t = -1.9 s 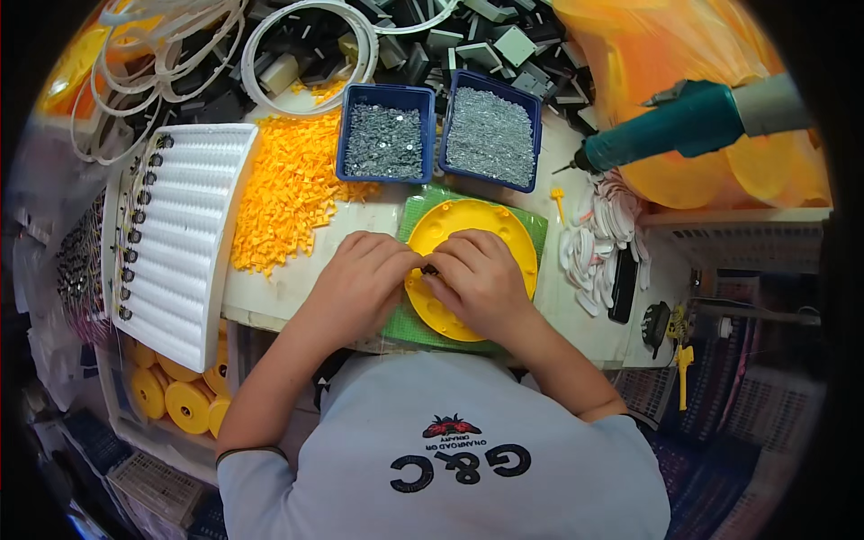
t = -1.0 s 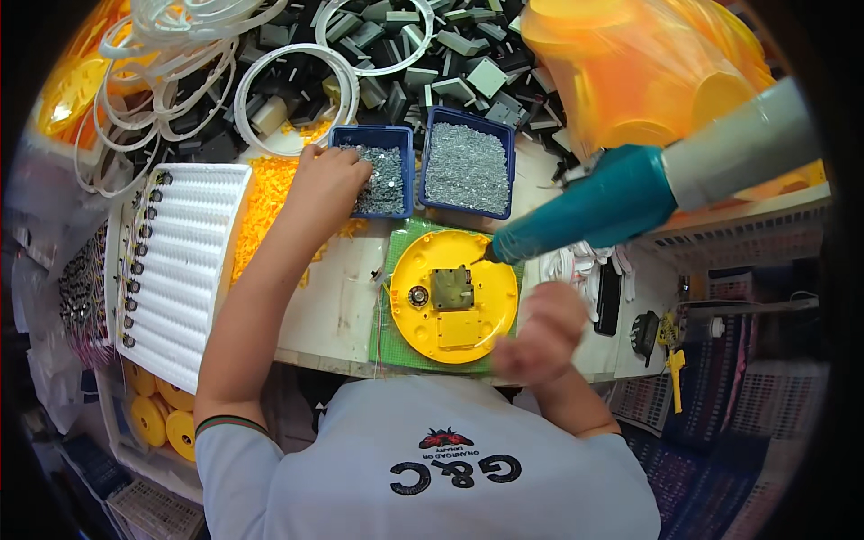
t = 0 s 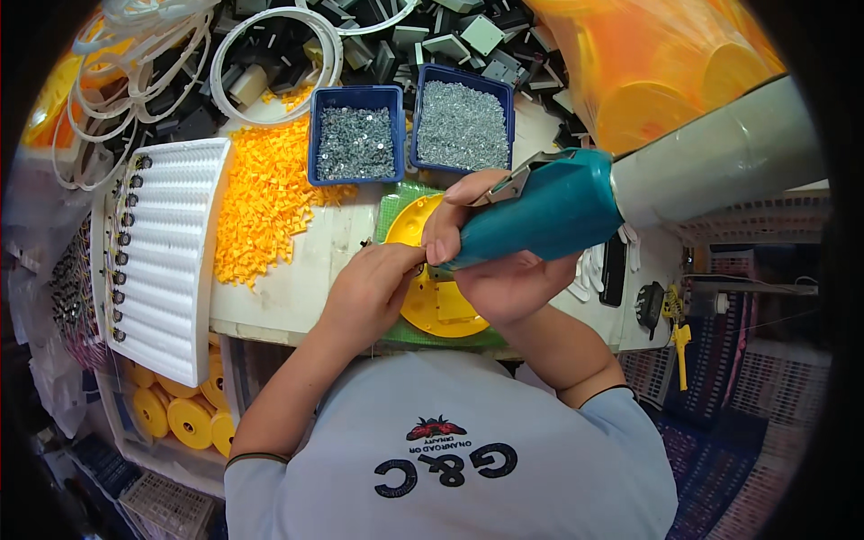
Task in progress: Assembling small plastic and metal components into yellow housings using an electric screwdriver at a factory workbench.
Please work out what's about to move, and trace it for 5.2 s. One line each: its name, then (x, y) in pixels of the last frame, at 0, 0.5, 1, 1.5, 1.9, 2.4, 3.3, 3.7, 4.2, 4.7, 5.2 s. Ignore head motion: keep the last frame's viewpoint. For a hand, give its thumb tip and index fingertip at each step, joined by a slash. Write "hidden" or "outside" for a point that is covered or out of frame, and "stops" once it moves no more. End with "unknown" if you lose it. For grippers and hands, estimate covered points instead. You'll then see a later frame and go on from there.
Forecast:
teal electric screwdriver: (543, 209) (550, 216) (554, 215) (545, 219) (535, 206) (518, 215) (548, 235) (547, 216) (548, 219) (547, 223) (546, 240)
left hand: (412, 271)/(425, 250) (416, 272)/(426, 239) (414, 274)/(430, 237) (413, 274)/(413, 217) (418, 269)/(396, 211) (417, 268)/(396, 211) (345, 150)/(339, 144) (390, 247)/(388, 239) (406, 272)/(411, 258) (411, 276)/(410, 256) (429, 334)/(416, 254)
right hand: (600, 233)/(457, 188) (605, 241)/(467, 191) (604, 243)/(470, 190) (592, 242)/(465, 192) (577, 232)/(463, 179) (548, 241)/(431, 208) (589, 260)/(475, 220) (593, 244)/(463, 196) (590, 249)/(451, 199) (587, 247)/(452, 202) (581, 256)/(465, 217)

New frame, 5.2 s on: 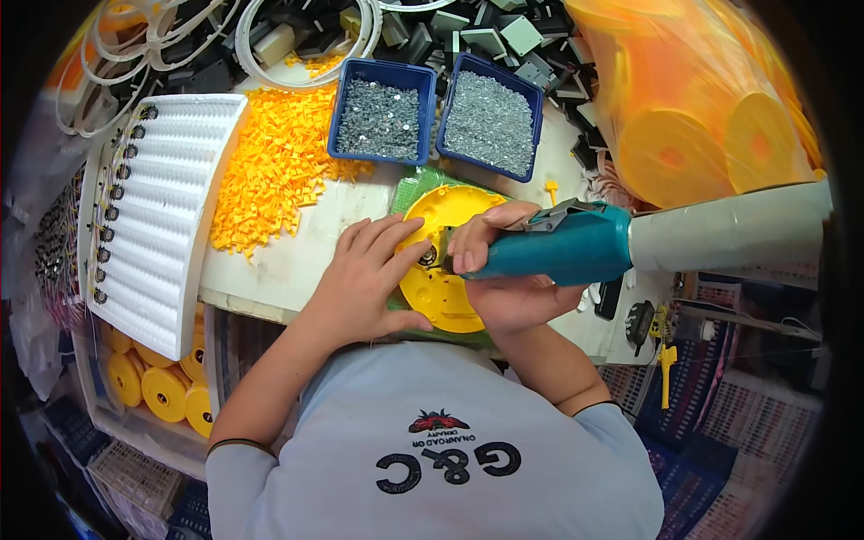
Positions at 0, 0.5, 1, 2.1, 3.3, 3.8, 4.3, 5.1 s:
teal electric screwdriver: (560, 246) (556, 252) (538, 252) (573, 260) (559, 246) (560, 250) (555, 271) (578, 254)
left hand: (430, 326)/(427, 242) (432, 325)/(426, 243) (429, 323)/(427, 242) (419, 285)/(424, 269) (433, 314)/(425, 250) (434, 318)/(424, 250) (434, 318)/(426, 249) (421, 300)/(415, 234)
right hand: (602, 266)/(496, 211) (595, 279)/(491, 216) (556, 273)/(463, 224) (602, 284)/(495, 224) (604, 273)/(493, 209) (603, 279)/(491, 212) (576, 289)/(481, 235) (597, 277)/(504, 192)

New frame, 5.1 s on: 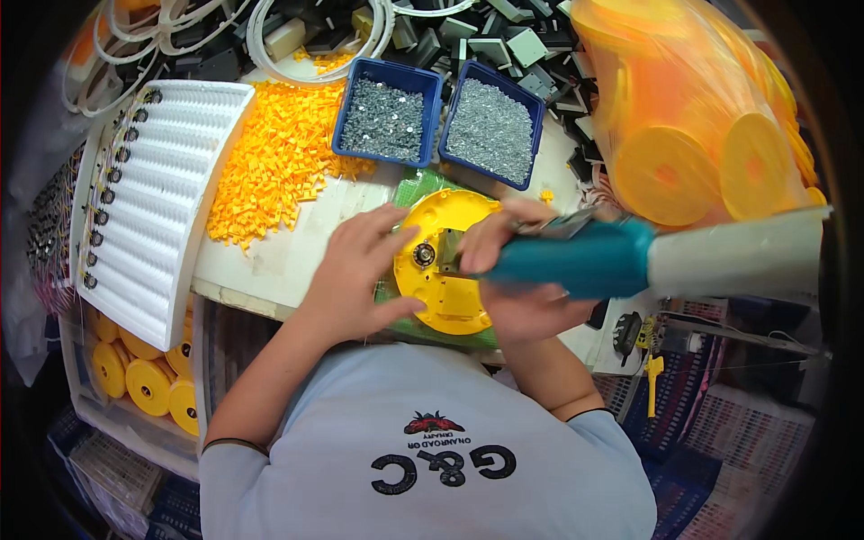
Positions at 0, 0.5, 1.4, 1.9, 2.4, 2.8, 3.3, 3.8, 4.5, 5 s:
teal electric screwdriver: (574, 259) (612, 163) stops
yellow soldering gun: (655, 371) (655, 371) (655, 371) (655, 371) (649, 384) (640, 369) (529, 332) (516, 327) stops
left hand: (415, 300)/(413, 235) (370, 265)/(360, 256) (355, 277)/(363, 261) (326, 249)/(334, 240) (403, 267)/(404, 265) (395, 320)/(412, 320) (413, 273)/(418, 268) (414, 268)/(414, 262) (415, 265)/(414, 260) unknown
right hand: (593, 281)/(506, 196) (606, 264)/(605, 216) (543, 307)/(537, 296) (622, 358)/(619, 346) (648, 377)/(646, 378) (638, 373)/(647, 362) (503, 336)/(526, 309) (485, 331)/(513, 311) (483, 337)/(513, 314) (483, 338)/(511, 316)

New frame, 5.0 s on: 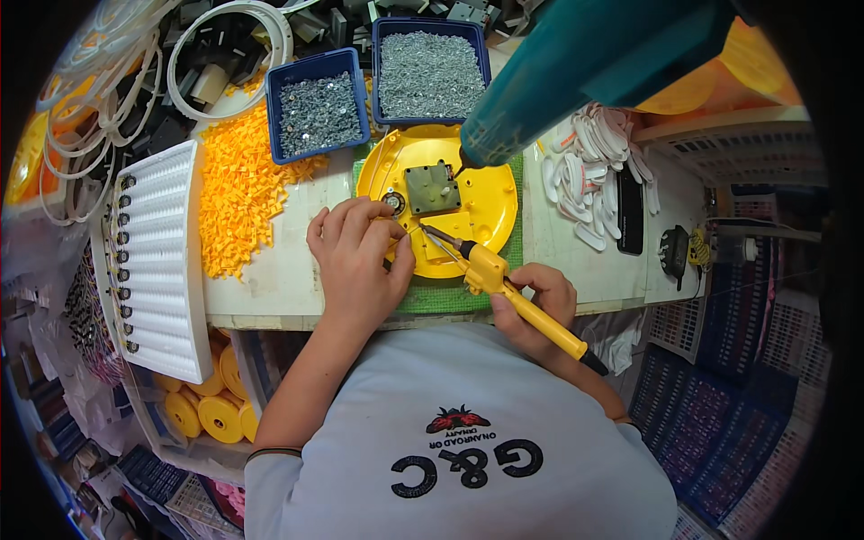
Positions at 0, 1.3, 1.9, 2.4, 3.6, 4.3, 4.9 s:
yellow soldering gun: (505, 288) (538, 287) (568, 302) (563, 321) (555, 319) (560, 320) (576, 313)
right hand: (490, 299)/(514, 268) (515, 294)/(542, 257) (550, 308)/(571, 275) (534, 325)/(557, 306) (527, 327)/(549, 309) (532, 327)/(555, 303) (545, 319)/(572, 292)

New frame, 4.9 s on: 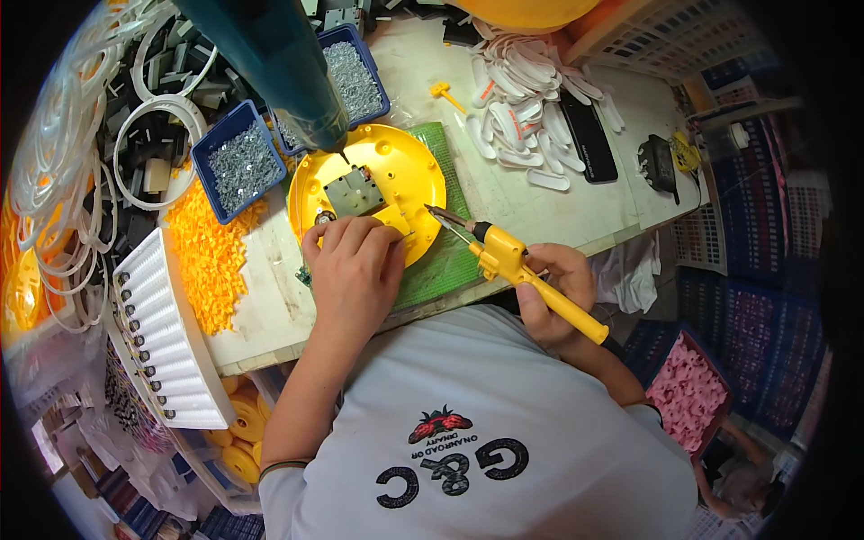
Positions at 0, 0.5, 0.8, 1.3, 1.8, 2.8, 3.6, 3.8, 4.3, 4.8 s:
yellow soldering gun: (524, 273) (516, 287) (527, 281) (536, 285) (550, 290) (555, 294) (561, 301) (558, 296) stops
round yellow plastic housing: (367, 200) (384, 203) (411, 198) (413, 196) (436, 199) stops
left hand: (397, 245)/(394, 238) (370, 242)/(361, 242) (384, 222)/(369, 221) (377, 218)/(359, 214) (372, 211)/(354, 195) (369, 210)/(355, 197) (371, 203)/(357, 181) (380, 206)/(363, 188) (381, 208)/(364, 196) (379, 209)/(362, 204)
right hand: (516, 284)/(533, 248) (495, 284)/(510, 249) (510, 278)/(530, 249) (522, 282)/(543, 249) (537, 285)/(559, 255) (543, 291)/(562, 257) (551, 299)/(574, 263) (547, 295)/(571, 260) (544, 291)/(570, 262) (540, 287)/(566, 259)

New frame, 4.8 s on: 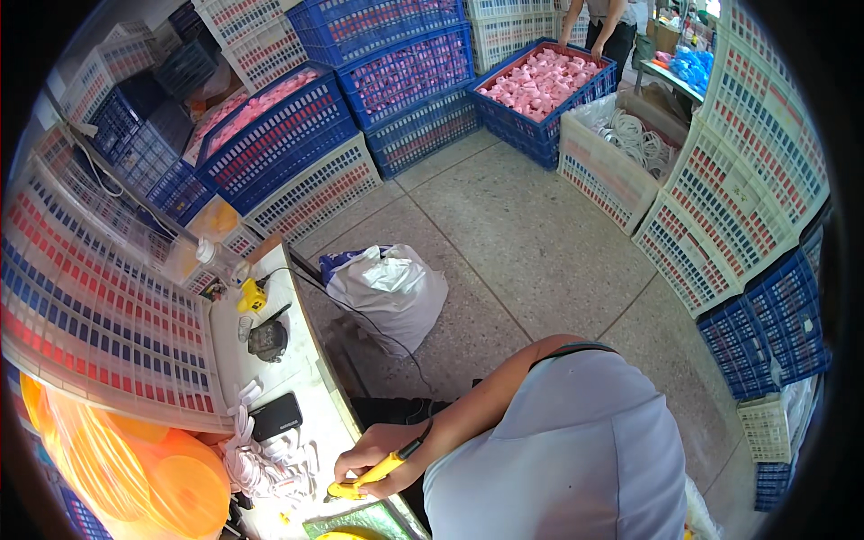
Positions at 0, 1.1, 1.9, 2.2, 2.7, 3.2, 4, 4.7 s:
yellow soldering gun: (370, 475) (365, 462) (363, 459) (364, 458) (362, 465) (351, 462) (327, 501) (332, 505)
round yellow plastic housing: (344, 536) hidden hidden hidden hidden outside outside outside
right hand: (367, 490)/(342, 478) (360, 475)/(337, 462) (360, 471)/(337, 457) (359, 468)/(340, 456) (357, 476)/(335, 464) (362, 464)/(334, 449) (333, 504)/(314, 499) (336, 507)/(330, 508)

